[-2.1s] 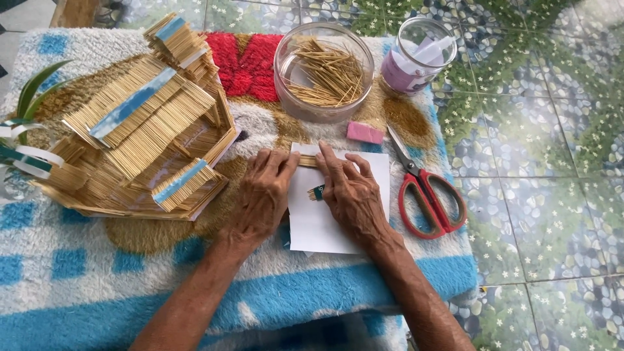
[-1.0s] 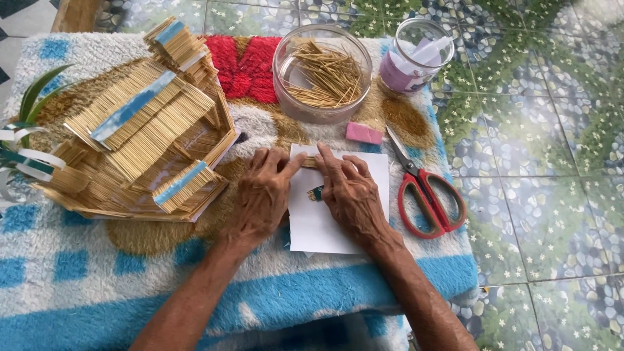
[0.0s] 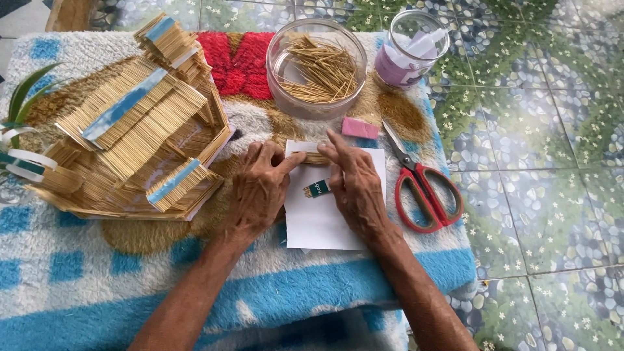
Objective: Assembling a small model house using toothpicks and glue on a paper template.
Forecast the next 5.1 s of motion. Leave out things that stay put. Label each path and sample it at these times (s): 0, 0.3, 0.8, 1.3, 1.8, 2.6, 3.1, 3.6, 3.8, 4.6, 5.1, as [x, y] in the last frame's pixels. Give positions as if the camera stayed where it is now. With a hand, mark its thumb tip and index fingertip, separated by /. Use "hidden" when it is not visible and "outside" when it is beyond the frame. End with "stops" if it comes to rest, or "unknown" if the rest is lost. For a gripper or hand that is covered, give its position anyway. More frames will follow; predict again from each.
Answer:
left hand: [282, 167]/[300, 160] [281, 168]/[301, 158] [276, 151]/[291, 140] [276, 150]/[290, 142] [274, 152]/[285, 144] [273, 157]/[284, 149] [275, 157]/[284, 150] [277, 154]/[282, 153] [273, 154]/[281, 146] [275, 153]/[285, 149] [273, 156]/[283, 140]
right hand: [339, 168]/[324, 141] [341, 166]/[329, 136] [346, 163]/[332, 141] [338, 166]/[323, 149] [336, 157]/[336, 156] [290, 133]/[299, 136] [298, 132]/[303, 133] [322, 109]/[335, 114] [412, 34]/[422, 40] [331, 120]/[333, 119] [317, 137]/[320, 135]

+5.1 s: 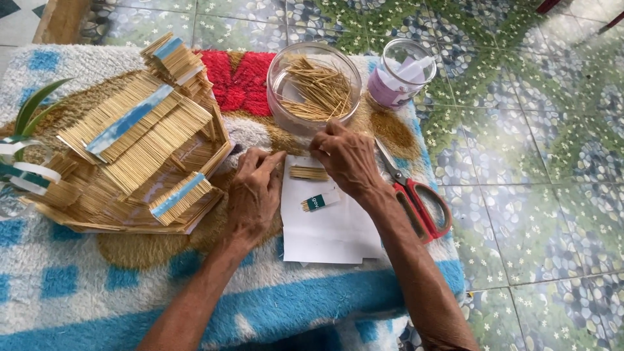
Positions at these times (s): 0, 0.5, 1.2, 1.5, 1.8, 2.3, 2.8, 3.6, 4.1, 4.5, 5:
left hand: [275, 171]/[285, 156] [272, 175]/[282, 156] [277, 166]/[282, 153] [289, 173]/[295, 163] [291, 173]/[296, 164] [292, 172]/[296, 163] [292, 171]/[296, 162] [300, 190]/[305, 162] [299, 184]/[301, 165] [300, 185]/[300, 166] [277, 164]/[286, 143]
right hand: [315, 154]/[318, 152] [325, 150]/[327, 145] [397, 84]/[398, 81] [336, 175]/[331, 168] [327, 177]/[324, 167] [325, 175]/[324, 164] [325, 174]/[324, 162] [324, 191]/[321, 172] [320, 195]/[314, 184] [319, 193]/[316, 187] [320, 191]/[318, 188]

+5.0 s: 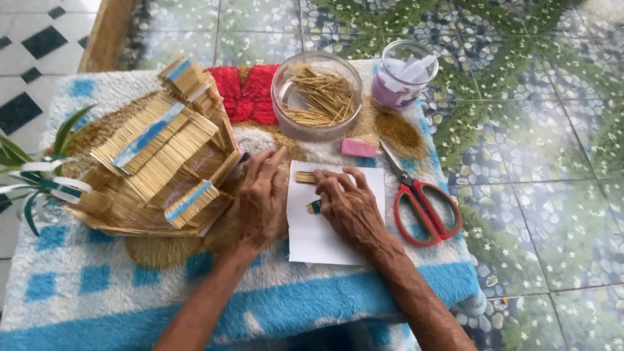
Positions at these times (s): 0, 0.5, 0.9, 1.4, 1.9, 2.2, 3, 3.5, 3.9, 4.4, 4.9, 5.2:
left hand: [278, 171]/[286, 151] [269, 125]/[276, 108] [264, 125]/[272, 106] [269, 127]/[272, 106] [270, 127]/[268, 108] [308, 159]/[307, 164] [282, 200]/[295, 179] [278, 198]/[300, 174] [279, 197]/[301, 174] [281, 194]/[299, 175] [282, 194]/[298, 176] [286, 193]/[299, 173]
right hand: [320, 196]/[319, 193] [323, 195]/[321, 193] [331, 197]/[320, 189] [328, 180]/[322, 187] [322, 179]/[317, 176] [328, 184]/[325, 191] [321, 193]/[322, 192] stops

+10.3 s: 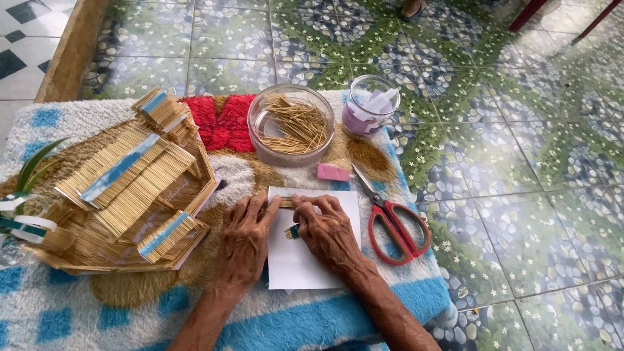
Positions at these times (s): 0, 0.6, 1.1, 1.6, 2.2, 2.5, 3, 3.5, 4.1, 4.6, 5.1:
right hand: [301, 216]/[299, 221] [302, 218]/[299, 220] [300, 217]/[299, 221] [301, 218]/[299, 220] [302, 216]/[299, 219] [302, 219]/[299, 220] [300, 218]/[299, 222] [300, 218]/[297, 222] [304, 207]/[300, 211] [271, 183]/[277, 183] [277, 184]/[279, 180]

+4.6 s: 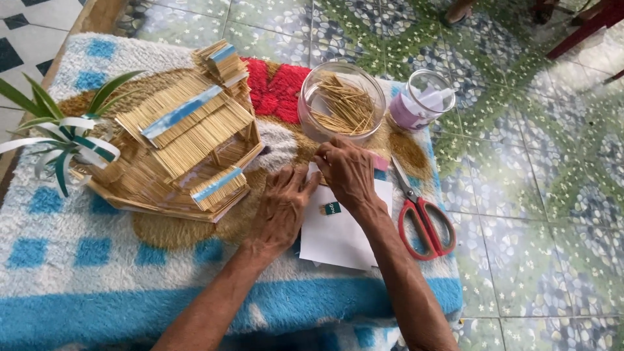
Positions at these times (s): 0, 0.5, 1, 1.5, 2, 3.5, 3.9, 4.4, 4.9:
left hand: [304, 193]/[318, 177] [304, 192]/[321, 175] [308, 194]/[326, 173] [314, 201]/[322, 170] [302, 191]/[321, 177] [296, 190]/[321, 170] [303, 192]/[324, 176] [302, 191]/[323, 176] [298, 191]/[321, 169]
right hand: [315, 159]/[321, 160] [317, 161]/[321, 158] [318, 156]/[321, 151] [444, 84]/[446, 80] [431, 112]/[431, 115] [443, 97]/[445, 102] [425, 119]/[426, 125] [395, 145]/[401, 145] [445, 81]/[454, 91]

